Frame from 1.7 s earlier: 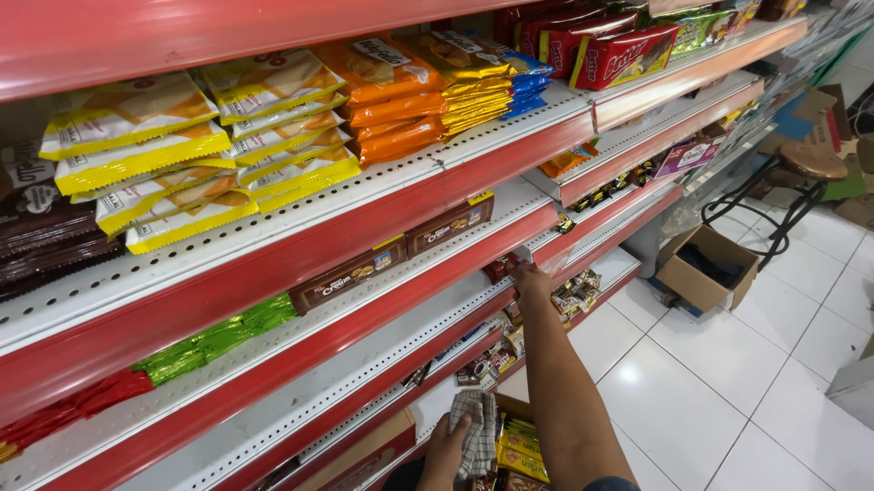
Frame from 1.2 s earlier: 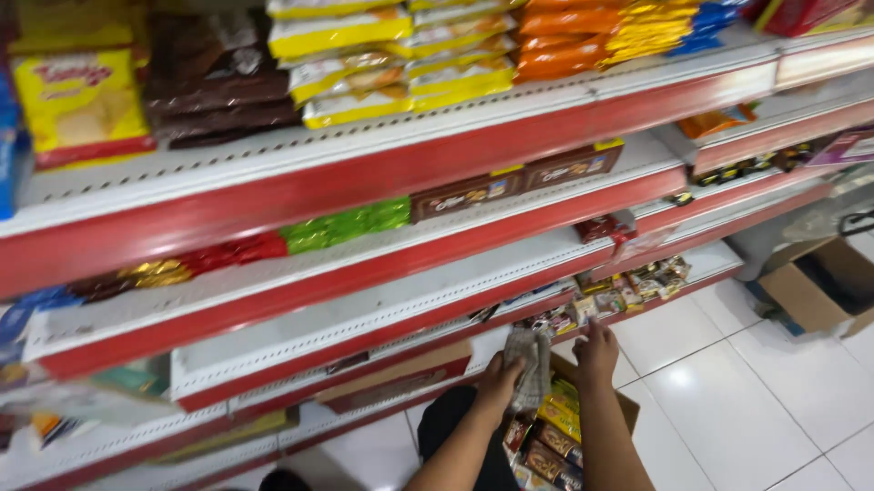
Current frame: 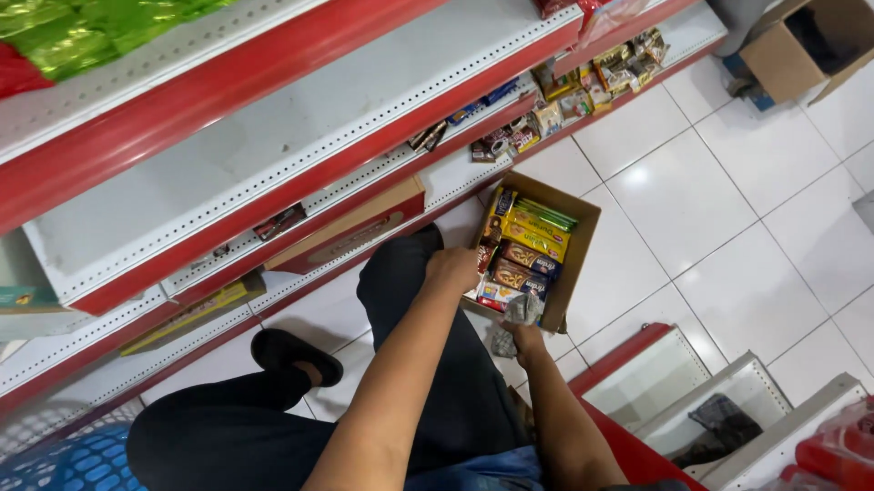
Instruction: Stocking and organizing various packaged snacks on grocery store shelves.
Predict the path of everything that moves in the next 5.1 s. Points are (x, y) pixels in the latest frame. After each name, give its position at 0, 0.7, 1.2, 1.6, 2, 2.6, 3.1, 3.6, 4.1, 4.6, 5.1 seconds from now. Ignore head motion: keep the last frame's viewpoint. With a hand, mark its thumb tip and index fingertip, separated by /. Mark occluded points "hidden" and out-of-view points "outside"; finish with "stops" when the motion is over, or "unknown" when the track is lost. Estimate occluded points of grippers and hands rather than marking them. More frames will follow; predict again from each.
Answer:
grey checkered cloth: (516, 323) (489, 307) hidden hidden hidden hidden hidden (467, 333) (292, 467) outside (224, 465)
red and white Arden cookie pack: hidden hidden hidden hidden hidden hidden hidden (419, 322) (282, 474) (230, 476) (296, 487)
dark chocolate cookie pack: (519, 280) (519, 280) (519, 280) (505, 277) (511, 254) (510, 266) (506, 267) (513, 283) (518, 298) stops
left hand: (470, 275)/(470, 268) (492, 274)/(479, 263) (495, 246)/(479, 242) (496, 245)/(480, 240) (496, 241)/(482, 241) (502, 239)/(486, 242) (490, 235)/(479, 231) (335, 353)/(353, 331) (227, 458)/(277, 416) (175, 476)/(221, 450) (221, 459)/(297, 421)
right hand: (500, 321)/(504, 316) (485, 315)/(493, 318) (467, 306)/(484, 279) (489, 309)/(490, 281) (471, 315)/(481, 285) (441, 270)/(448, 253) (460, 263)/(470, 248) (463, 341)/(453, 301) (298, 475)/(276, 441) outside (286, 470)/(219, 462)

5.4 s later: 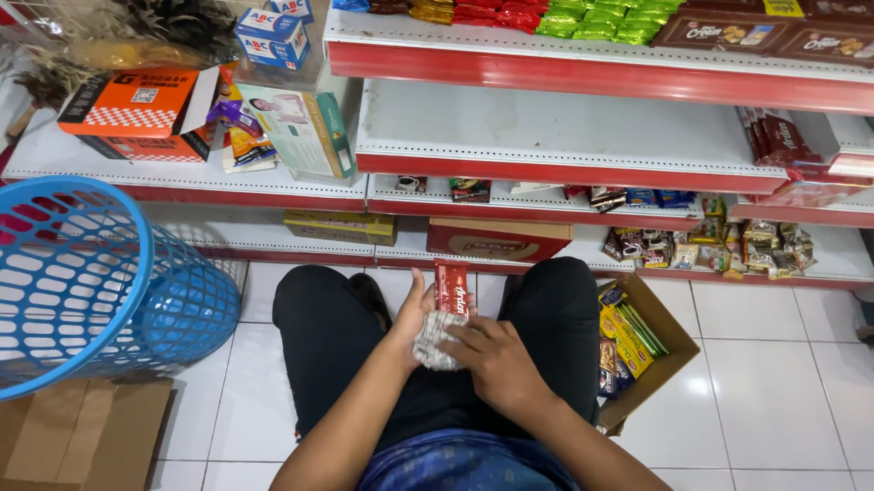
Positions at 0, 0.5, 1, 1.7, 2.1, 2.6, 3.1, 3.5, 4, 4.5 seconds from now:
grey checkered cloth: (438, 341) (480, 394) (478, 399) (502, 402) (527, 383) (573, 358) (616, 379) (654, 338) (627, 309) (630, 317)
red and white Arden cookie pack: (452, 303) (445, 308) (466, 313) (454, 307) (511, 324) (585, 297) (608, 320) (647, 284) (795, 189) (790, 180)
left hand: (407, 272)/(459, 281) (427, 271)/(464, 271) (470, 290)/(460, 275) (453, 269)/(476, 266) (499, 266)/(544, 287) (555, 357)/(563, 339) (599, 362)/(611, 349) (645, 303)/(650, 306) (613, 274)/(616, 283) (625, 287)/(616, 293)
right hand: (474, 365)/(444, 343) (520, 402)/(474, 383) (505, 416)/(466, 361) (529, 417)/(491, 375) (550, 399)/(525, 346) (596, 375)/(598, 308) (647, 367)/(645, 345) (681, 352)/(674, 342) (798, 231)/(795, 228) (802, 193)/(798, 196)

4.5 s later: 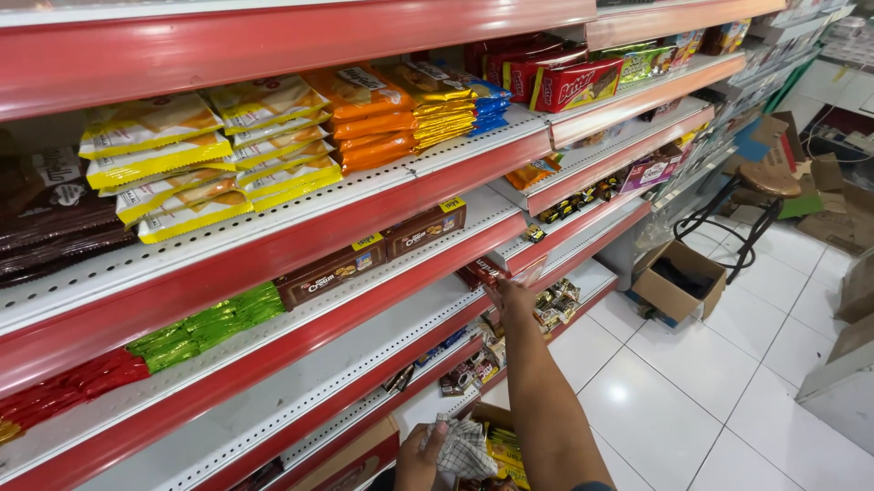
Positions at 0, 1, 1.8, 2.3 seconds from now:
grey checkered cloth: (464, 447) (465, 446) outside outside
left hand: (441, 425)/(444, 431) (451, 428)/(447, 433) outside (486, 446)/(474, 450)
right hand: (500, 277)/(501, 278) (503, 349)/(502, 360) outside outside

